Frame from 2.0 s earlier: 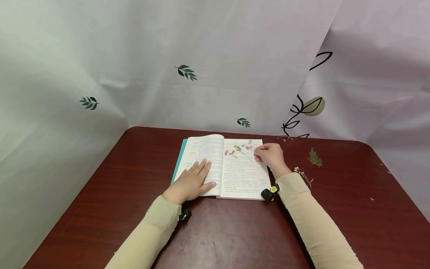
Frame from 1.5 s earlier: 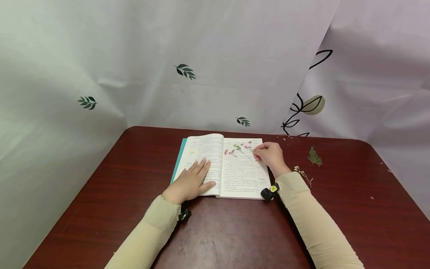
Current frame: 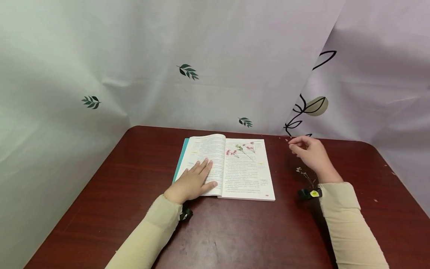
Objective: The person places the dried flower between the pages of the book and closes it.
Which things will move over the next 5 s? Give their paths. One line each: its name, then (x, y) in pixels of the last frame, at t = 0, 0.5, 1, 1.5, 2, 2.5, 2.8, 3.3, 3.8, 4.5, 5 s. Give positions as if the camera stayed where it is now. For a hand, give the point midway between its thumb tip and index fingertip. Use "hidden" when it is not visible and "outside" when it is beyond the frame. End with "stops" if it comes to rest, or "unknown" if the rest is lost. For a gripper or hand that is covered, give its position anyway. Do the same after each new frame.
green pressed fern leaf: (317, 159) (317, 159) (316, 158) (316, 158) (314, 161) (314, 159) (314, 159) (313, 158) (315, 157) (310, 151) (302, 148)
right hand: (289, 145) (314, 147) (322, 162) (323, 169) (328, 170) (329, 170) (327, 170) (323, 164) (323, 165) (314, 159) (305, 155)

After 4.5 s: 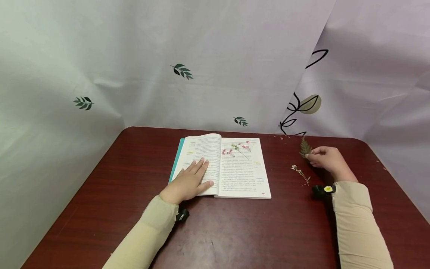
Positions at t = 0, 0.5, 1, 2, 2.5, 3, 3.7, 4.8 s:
green pressed fern leaf: (305, 149) (297, 146) (287, 143) (267, 142) (256, 146) (242, 150) (233, 160) (227, 172)
right hand: (308, 157) (300, 153) (291, 150) (269, 150) (258, 154) (244, 159) (233, 171) (229, 177)

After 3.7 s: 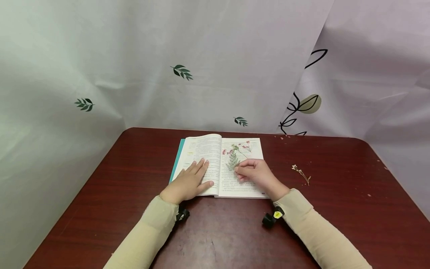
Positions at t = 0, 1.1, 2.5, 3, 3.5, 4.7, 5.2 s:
green pressed fern leaf: (233, 161) (227, 172) stops
right hand: (232, 171) (229, 177) (241, 169) (269, 158) (292, 155) (303, 174) (304, 172)

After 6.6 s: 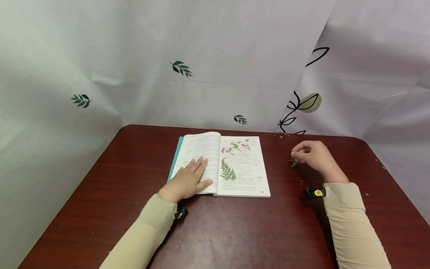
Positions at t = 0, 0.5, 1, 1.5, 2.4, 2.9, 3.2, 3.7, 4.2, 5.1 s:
white dried flower sprig: (294, 161) (289, 159) (282, 157) (276, 154) (256, 159) (252, 167) (251, 173) (253, 174) stops
right hand: (292, 155) (287, 151) (280, 148) (275, 144) (252, 152) (248, 161) (246, 167) (248, 170) (254, 172) (254, 168)

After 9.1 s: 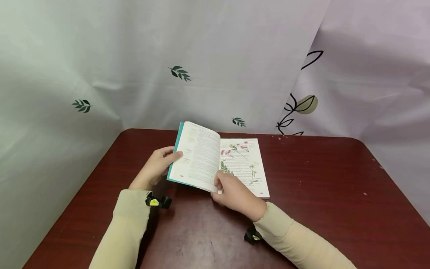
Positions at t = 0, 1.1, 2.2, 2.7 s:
paperback book with teal cover: (218, 164) (226, 164) (240, 163) (240, 166)
left hand: (179, 151) (210, 161) (223, 171) (231, 174)
right hand: (212, 192) (217, 157) (257, 153) (253, 162)

